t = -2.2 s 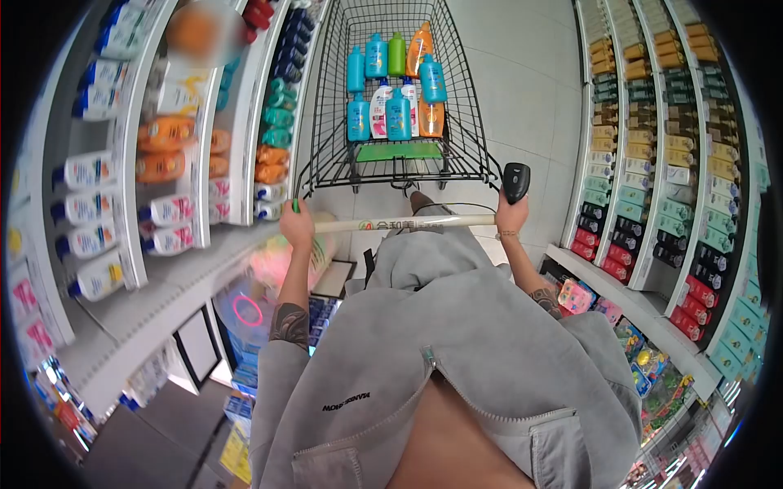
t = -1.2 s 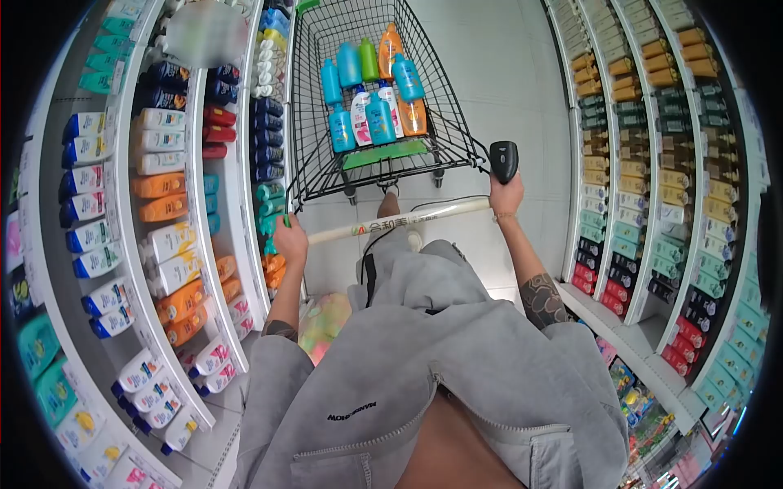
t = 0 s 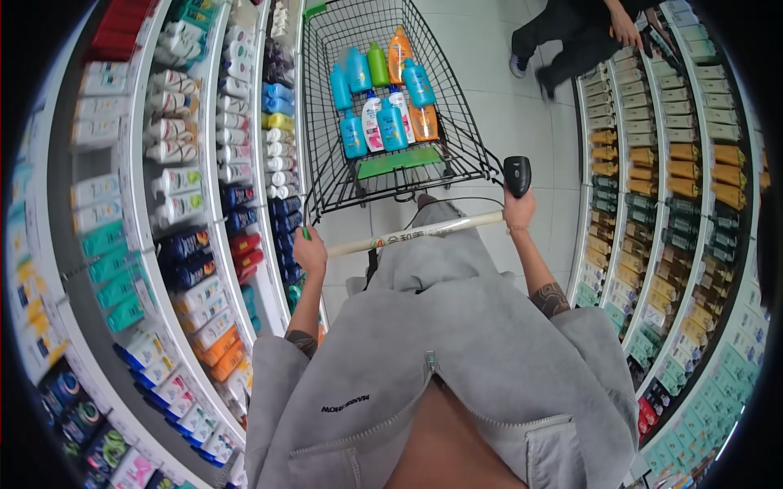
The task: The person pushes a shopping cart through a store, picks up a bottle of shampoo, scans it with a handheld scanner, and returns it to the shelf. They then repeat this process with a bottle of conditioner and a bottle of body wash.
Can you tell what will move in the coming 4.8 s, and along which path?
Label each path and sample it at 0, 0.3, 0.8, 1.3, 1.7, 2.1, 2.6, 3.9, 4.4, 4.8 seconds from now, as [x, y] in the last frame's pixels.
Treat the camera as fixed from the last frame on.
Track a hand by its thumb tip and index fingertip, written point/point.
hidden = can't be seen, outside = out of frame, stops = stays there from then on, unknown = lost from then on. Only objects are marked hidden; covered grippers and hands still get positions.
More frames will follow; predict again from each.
black wire shopping cart with green trim: [388, 116] [390, 63] outside outside outside outside outside outside hidden hidden
black handheld barcode scanner: [516, 175] [517, 115] [508, 34] outside outside outside outside outside hidden hidden
left hand: [310, 227]/[309, 235] [309, 173]/[310, 183] [310, 86]/[309, 97] [314, 8]/[312, 18] outside outside outside outside outside outside
right hand: [506, 185]/[517, 183] [507, 124]/[518, 122] [499, 38]/[511, 44] outside outside outside outside outside unknown

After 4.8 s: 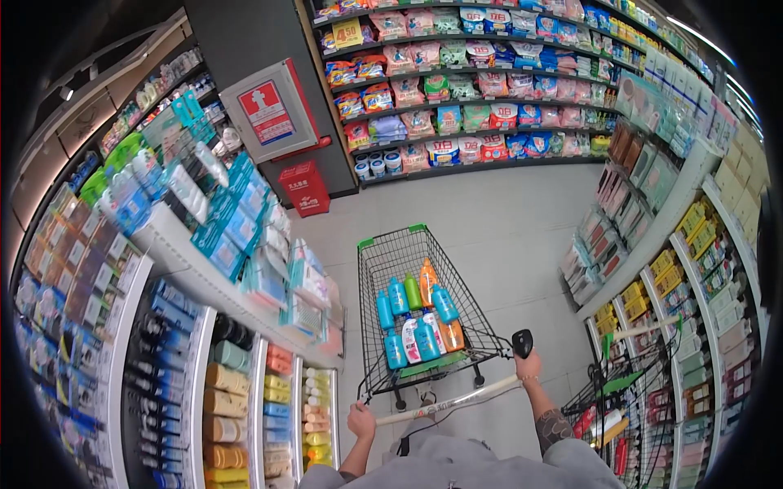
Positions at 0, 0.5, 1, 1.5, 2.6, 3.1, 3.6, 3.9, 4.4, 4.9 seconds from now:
black wire shopping cart with green trim: [421, 328] [406, 261] [413, 222] [419, 187] [409, 166] [400, 158] [410, 157] [412, 151] [422, 136] [425, 116]
black handheld barcode scanner: [522, 344] [502, 296] [489, 248] [485, 205] [434, 189] [401, 177] [392, 174] [387, 167] [383, 146] [378, 133]
left hand: [360, 402]/[360, 409] [349, 326]/[346, 332] [297, 156]/[295, 143] [345, 79]/[331, 70] [297, 73]/[289, 71] [301, 71]/[298, 68] [324, 59]/[322, 55] [335, 55]/[333, 52] [394, 85]/[396, 86] [402, 105]/[401, 108]
right hand: [515, 353]/[526, 350] [494, 304]/[505, 305] [479, 251]/[490, 256] [477, 208]/[485, 212] [424, 191]/[430, 197] [394, 177]/[396, 184] [386, 173]/[387, 180] [381, 165]/[380, 172] [381, 143]/[378, 149] [378, 132]/[375, 136]

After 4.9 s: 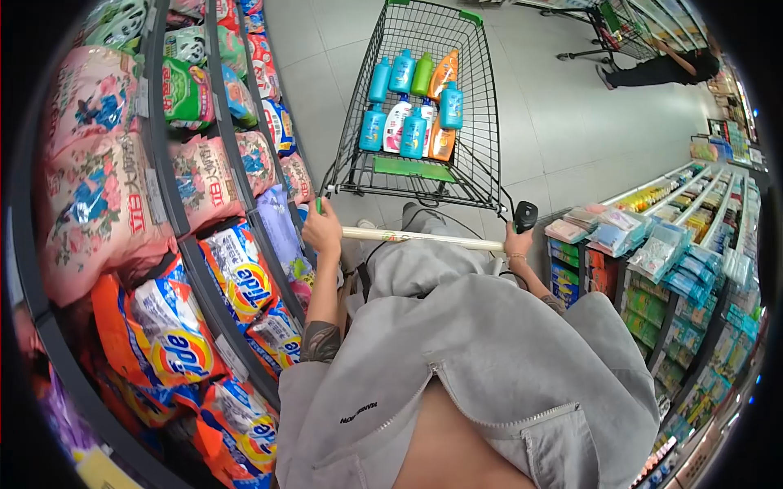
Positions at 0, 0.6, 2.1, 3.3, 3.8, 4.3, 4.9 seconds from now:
black wire shopping cart with green trim: [414, 120] [438, 72] [538, 56] [620, 115] [633, 136] [639, 150] [648, 155]
black handheld barcode scanner: [525, 216] [520, 167] [540, 140] [616, 166] [629, 181] [632, 197] [643, 197]
left hand: [326, 198]/[321, 202] [330, 115]/[318, 120] [445, 11]/[439, 7] [565, 35]/[561, 33] [595, 61]/[591, 59] [613, 88]/[611, 86] [628, 99]/[627, 97]
right hand: [510, 219]/[520, 223] [507, 173]/[517, 175] [532, 138]/[541, 148] [614, 156]/[612, 169] [628, 173]/[626, 184] [631, 189]/[628, 199] [642, 189]/[640, 198]

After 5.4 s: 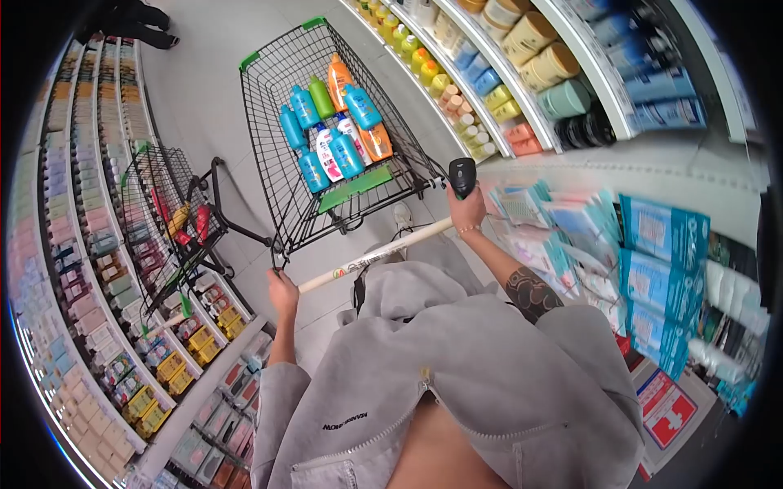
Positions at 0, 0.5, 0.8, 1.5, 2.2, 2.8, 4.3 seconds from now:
black wire shopping cart with green trim: [340, 147] [305, 96] [281, 69] [249, 21] outside outside outside
black handheld barcode scanner: [461, 176] [425, 113] [398, 76] [349, 8] outside outside outside
left hand: [281, 272]/[278, 271] [251, 218]/[250, 219] [233, 179]/[230, 180] [206, 92]/[203, 96] [187, 50]/[185, 53] [178, 27]/[178, 30] unknown
right hand: [447, 185]/[467, 184] [410, 122]/[431, 120] [383, 84]/[402, 86] [336, 15]/[355, 15] outside outside outside

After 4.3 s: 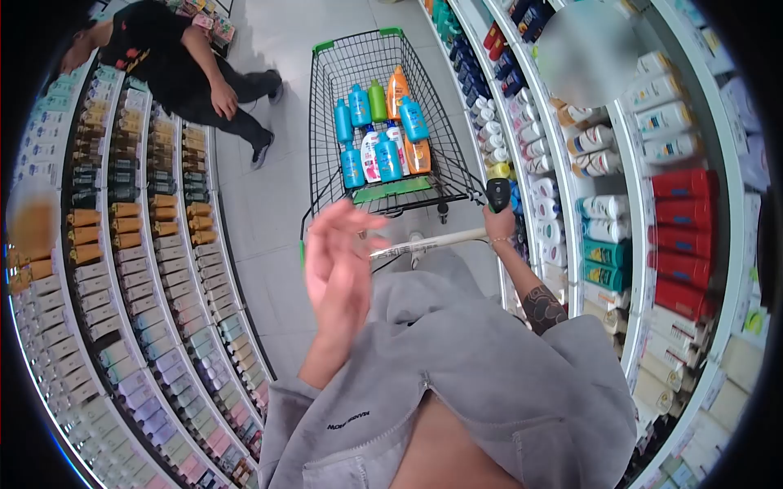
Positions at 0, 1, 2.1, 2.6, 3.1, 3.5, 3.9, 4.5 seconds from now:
black wire shopping cart with green trim: [384, 144] [334, 26] outside outside outside outside outside outside
black handheld barcode scanner: [498, 194] [444, 50] outside outside outside outside outside outside
left hand: [326, 258]/[333, 201] [273, 96]/[267, 101] [250, 17]/[250, 23] outside/[240, 2] outside outside outside outside
right hand: [486, 205]/[499, 206] [433, 59]/[449, 60] outside outside outside outside outside outside

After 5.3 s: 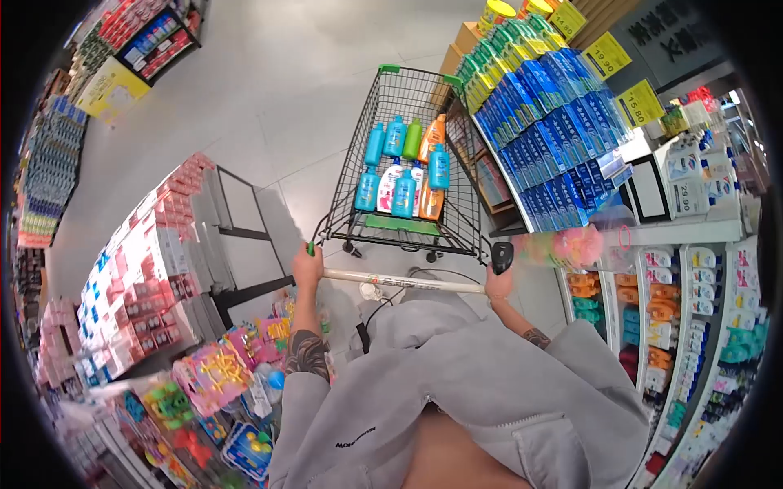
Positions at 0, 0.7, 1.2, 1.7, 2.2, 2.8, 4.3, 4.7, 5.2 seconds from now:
black wire shopping cart with green trim: [404, 183] [391, 148] [382, 133] [375, 120] [387, 123] [413, 156] [484, 233] [523, 242] [556, 256]
black handheld barcode scanner: [502, 257] [459, 258] [409, 257] [371, 252] [363, 252] [364, 279] [389, 302] [429, 307] [468, 319]
left hand: [315, 247]/[309, 247] [283, 190]/[277, 191] [266, 151]/[263, 152] [272, 112]/[270, 112] [289, 101]/[287, 100] [311, 112]/[309, 109] [431, 133]/[429, 132] [486, 148]/[484, 146] [535, 176]/[533, 173]
right hand: [489, 264]/[502, 262] [442, 263]/[453, 265] [391, 258]/[407, 262] [355, 247]/[368, 257] [350, 244]/[357, 256] [351, 266]/[356, 279] [384, 287]/[380, 302] [428, 293]/[420, 304] [467, 303]/[460, 315]

